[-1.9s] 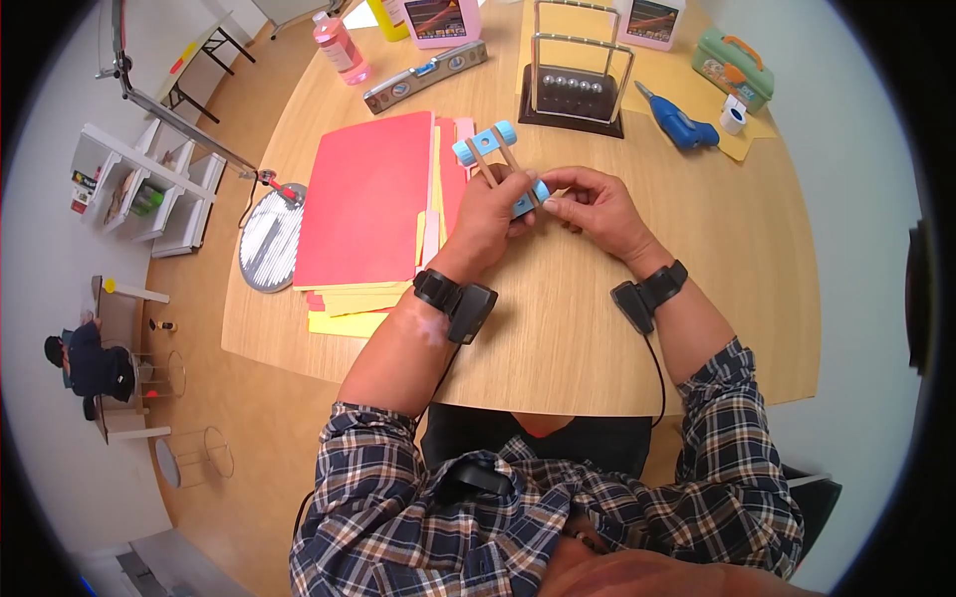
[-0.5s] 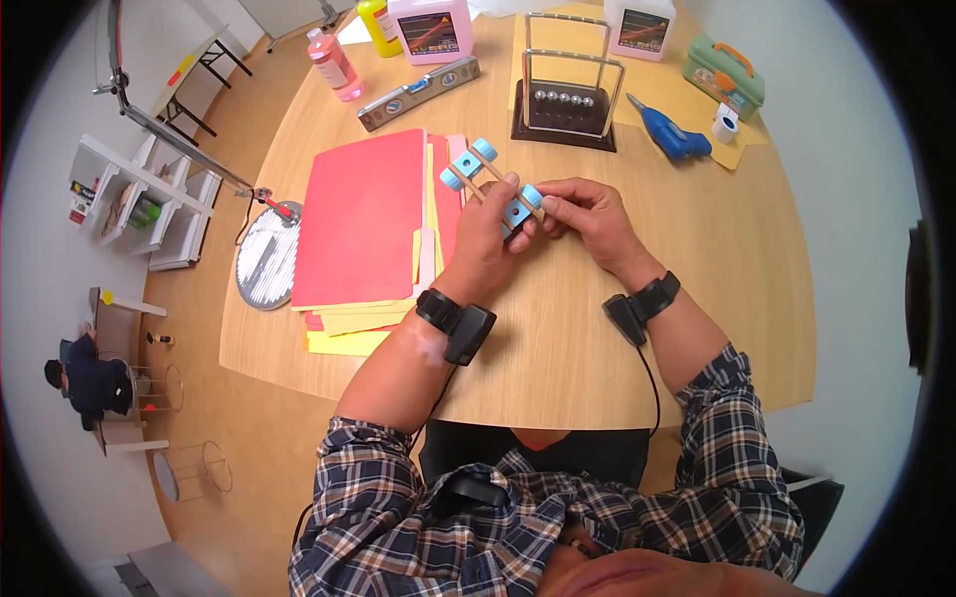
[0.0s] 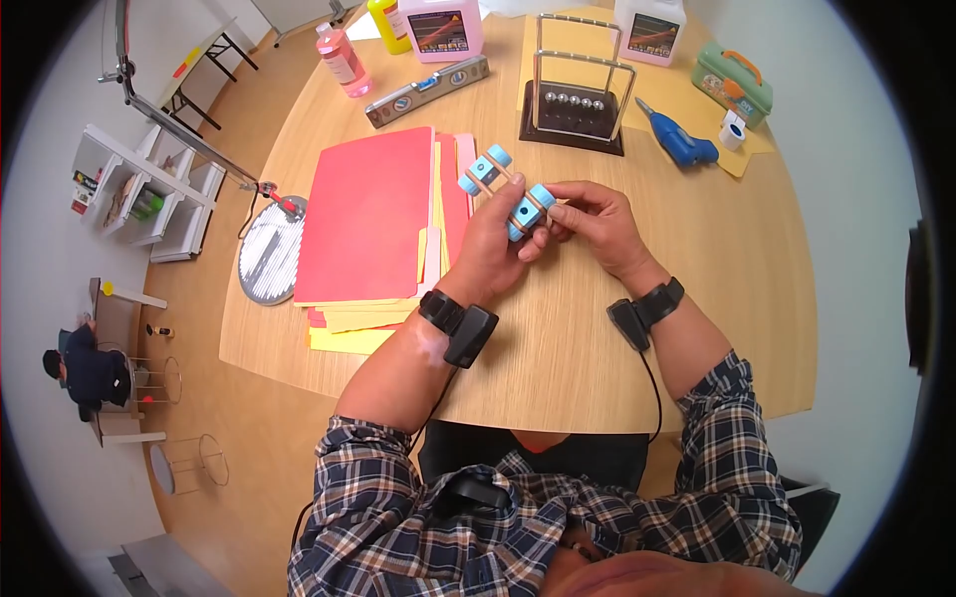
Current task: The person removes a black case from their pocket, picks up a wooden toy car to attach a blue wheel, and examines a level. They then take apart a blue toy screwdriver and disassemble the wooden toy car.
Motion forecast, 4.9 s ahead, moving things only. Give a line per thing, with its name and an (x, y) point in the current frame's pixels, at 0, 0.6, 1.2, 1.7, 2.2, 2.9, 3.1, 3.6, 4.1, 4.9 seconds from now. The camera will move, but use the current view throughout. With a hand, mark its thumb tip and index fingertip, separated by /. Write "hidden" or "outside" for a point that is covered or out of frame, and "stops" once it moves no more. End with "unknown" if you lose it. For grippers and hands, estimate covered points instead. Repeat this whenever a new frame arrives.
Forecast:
wooden toy car with blue wheels: (505, 193) (511, 191) (512, 191) (514, 190) (517, 192) (517, 181) (504, 180) (525, 187) (519, 188) (513, 198)
blue toy electric screwdriver: (677, 140) (677, 140) (677, 140) (677, 140) (677, 140) (677, 140) (677, 140) (672, 140) (695, 146) (646, 183)
left hand: (515, 176)/(539, 197) (531, 180)/(539, 202) (532, 182)/(537, 201) (533, 178)/(533, 189) (535, 184)/(533, 186) (538, 193)/(524, 168) (522, 188)/(511, 168) (543, 204)/(535, 174) (536, 205)/(531, 175) (507, 169)/(527, 176)
right hand: (553, 209)/(543, 191) (551, 205)/(556, 207) (548, 202)/(549, 207) (548, 205)/(540, 201) (550, 203)/(546, 210) (545, 224)/(536, 199) (556, 218)/(546, 197) (670, 169)/(685, 122) (697, 162)/(702, 139) (643, 205)/(634, 197)

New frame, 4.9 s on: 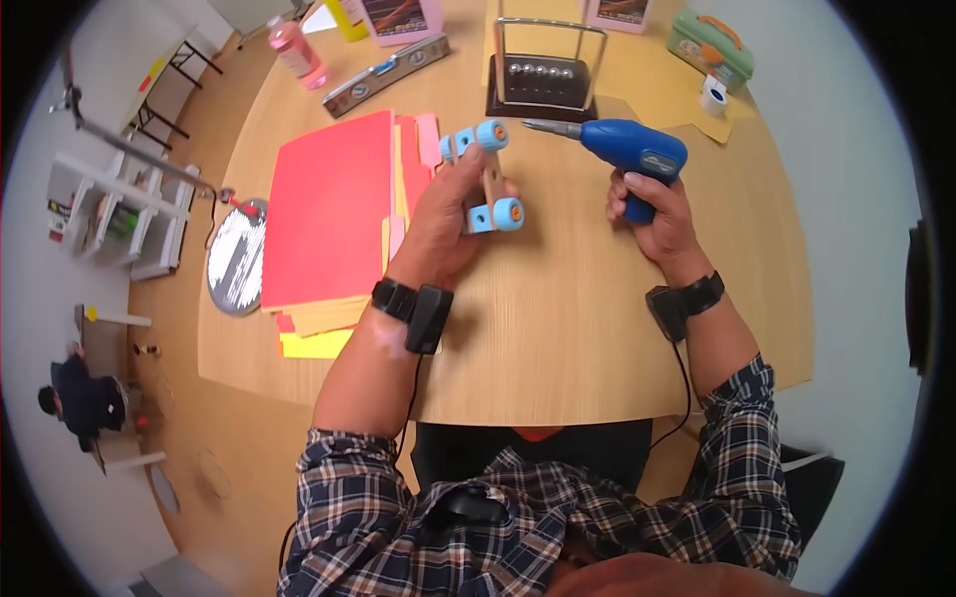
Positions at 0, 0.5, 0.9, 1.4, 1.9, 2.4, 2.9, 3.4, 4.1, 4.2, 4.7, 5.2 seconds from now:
wooden toy car with blue wheels: (482, 178) (486, 180) (484, 182) (477, 186) (476, 189) (473, 191) (476, 189) (477, 186) (473, 188) (469, 187) (452, 173) (449, 172)
blue toy electric screwdriver: (630, 152) (611, 158) (612, 157) (603, 172) (602, 174) (599, 179) (601, 177) (603, 175) (602, 174) (602, 174) (593, 194) (589, 198)
left hand: (473, 146)/(497, 153) (472, 153)/(498, 155) (468, 154)/(497, 157) (467, 160)/(487, 164) (474, 168)/(488, 173) (476, 165)/(488, 176) (478, 170)/(492, 177) (484, 172)/(492, 174) (475, 167)/(488, 174) (467, 164)/(484, 173) (440, 150)/(468, 157) (437, 148)/(465, 156)
right hand: (630, 177)/(619, 168) (614, 185)/(609, 177) (614, 184)/(608, 179) (596, 203)/(595, 172) (590, 208)/(587, 178) (583, 214)/(583, 181) (585, 210)/(585, 181) (585, 207)/(585, 184) (583, 208)/(582, 182) (585, 207)/(583, 181) (583, 233)/(581, 200) (578, 242)/(574, 204)

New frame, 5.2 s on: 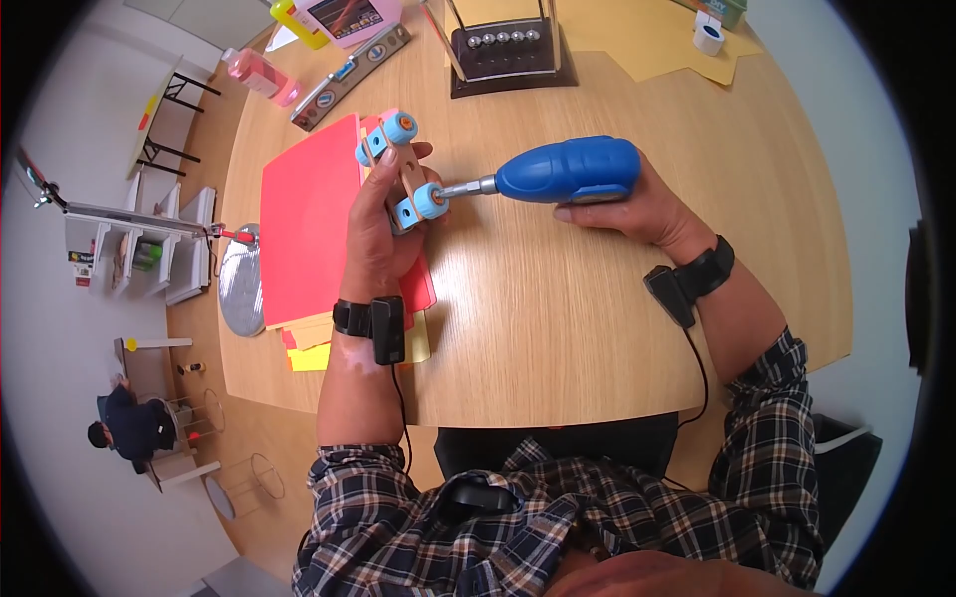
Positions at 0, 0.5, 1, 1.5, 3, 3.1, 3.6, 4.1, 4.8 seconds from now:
wooden toy car with blue wheels: (402, 172) (405, 172) (430, 179) (427, 172) (487, 204) (486, 202) (485, 191) stops
blue toy electric screwdriver: (568, 170) (575, 157) (568, 160) (580, 145) (584, 123) (583, 123) (576, 124) (560, 132) (561, 118)
left hand: (385, 149)/(425, 148) (375, 148)/(419, 144) (406, 155)/(447, 158) (445, 190)/(442, 158) (477, 201)/(459, 183) (474, 196)/(450, 177) (477, 182)/(430, 137) (464, 175)/(459, 152) (460, 168)/(460, 143)
right hand: (560, 224)/(552, 180) (564, 207)/(558, 168) (558, 209)/(551, 164) (565, 191)/(561, 164) (575, 158)/(562, 148) (574, 157)/(563, 147) (573, 154)/(570, 148) (565, 157)/(565, 154) (576, 128)/(563, 110)

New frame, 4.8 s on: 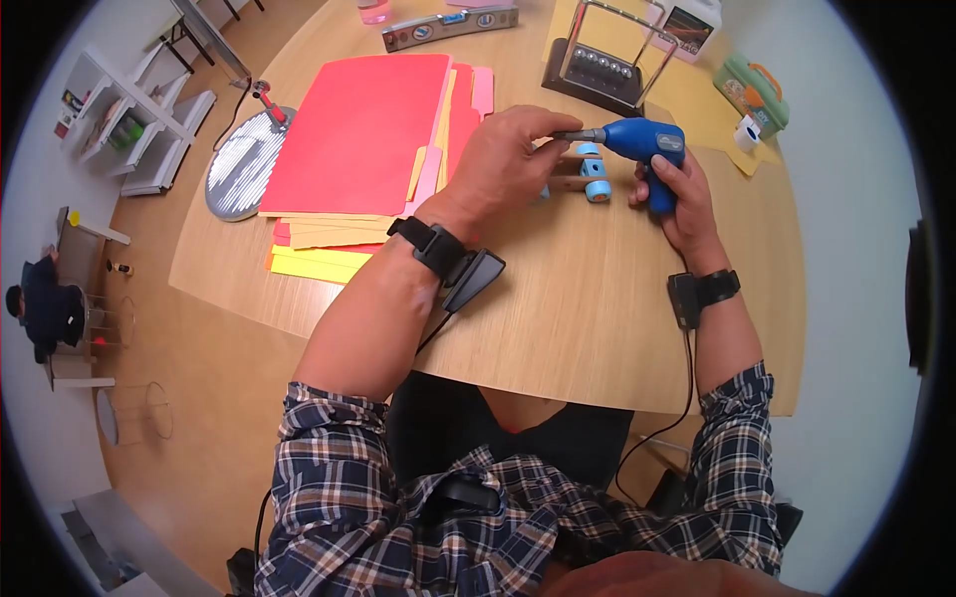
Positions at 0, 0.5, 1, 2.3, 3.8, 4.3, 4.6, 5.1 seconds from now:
wooden toy car with blue wheels: (568, 173) (568, 173) (568, 173) (568, 173) (553, 164) (558, 159) (552, 153) (538, 142)
left hand: (563, 142)/(571, 123) (557, 140)/(554, 127) (688, 263)/(702, 254) (706, 436)/(712, 429) (572, 201)/(577, 177) (562, 195)/(558, 176) (569, 198)/(576, 174) (563, 181)/(570, 151)
right hand: (657, 158)/(645, 142) (662, 158)/(652, 145) (669, 151)/(656, 141) (676, 168)/(659, 160) stops

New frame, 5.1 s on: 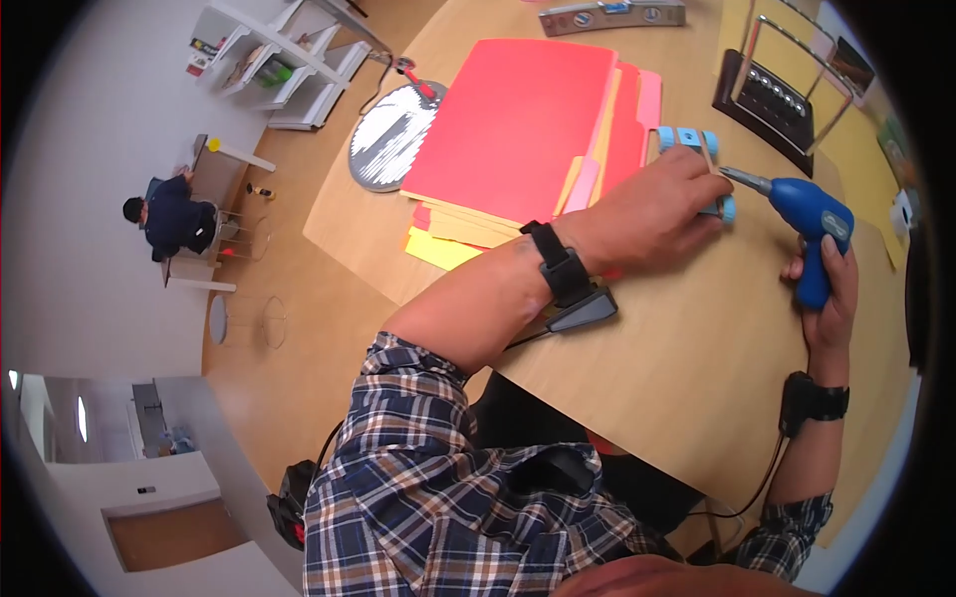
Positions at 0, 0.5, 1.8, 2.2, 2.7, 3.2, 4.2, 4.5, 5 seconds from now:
wooden toy car with blue wheels: (696, 175) (683, 147) (674, 144) stops
blue toy electric screwdriver: (811, 216) (814, 217) (807, 219) (805, 222) (808, 222) (802, 229) stops
left hand: (714, 229)/(727, 196) (705, 194)/(718, 163) (702, 192)/(702, 152) (701, 198)/(704, 159) (694, 192)/(706, 159) (693, 198)/(706, 168) (689, 200)/(702, 169) (691, 208)/(704, 177) (699, 207)/(709, 173)
right hand: (829, 235)/(812, 219) (829, 235)/(815, 214) (822, 238)/(810, 218) (816, 240)/(806, 218) (816, 244)/(809, 217) (802, 252)/(805, 217) (801, 265)/(804, 223) (796, 263)/(800, 222) (792, 262)/(798, 227)

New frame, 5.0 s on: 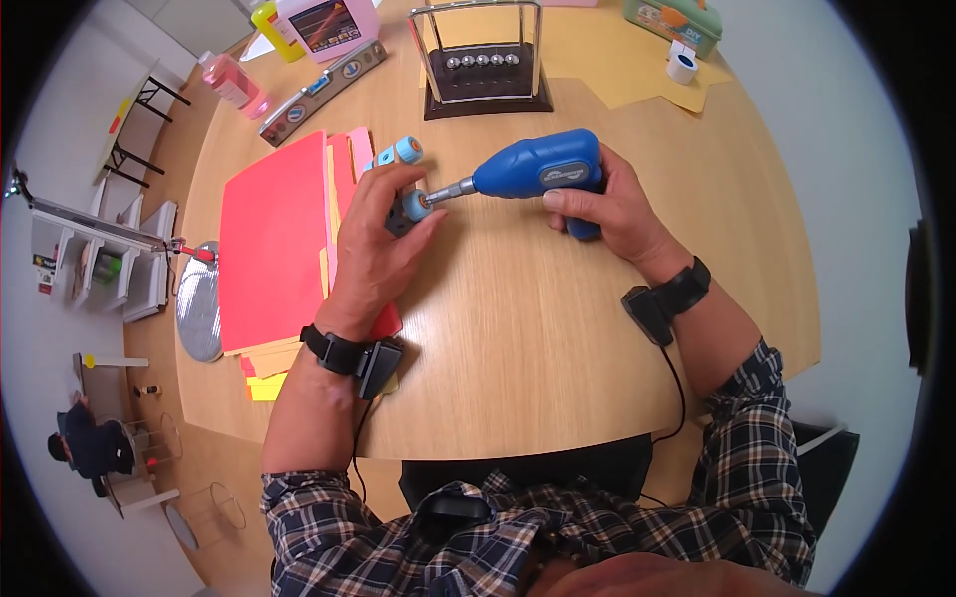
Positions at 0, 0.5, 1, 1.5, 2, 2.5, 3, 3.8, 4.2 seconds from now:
blue toy electric screwdriver: (542, 169) (542, 169) (540, 169) (539, 171) (538, 172) (535, 173) (537, 170) (544, 168) (678, 101)
left hand: (438, 217)/(427, 184) (436, 219)/(419, 182) (425, 220)/(408, 154) (429, 219)/(401, 140) (429, 220)/(399, 137) (437, 228)/(419, 183) (435, 222)/(419, 187) (434, 221)/(427, 189) (436, 221)/(429, 190)
right hand: (548, 198)/(543, 162) (546, 195)/(543, 168) (546, 194)/(543, 170) (545, 194)/(542, 171) (546, 194)/(543, 170) (545, 196)/(541, 170) (547, 194)/(544, 170) (552, 191)/(548, 166) (676, 115)/(673, 116)

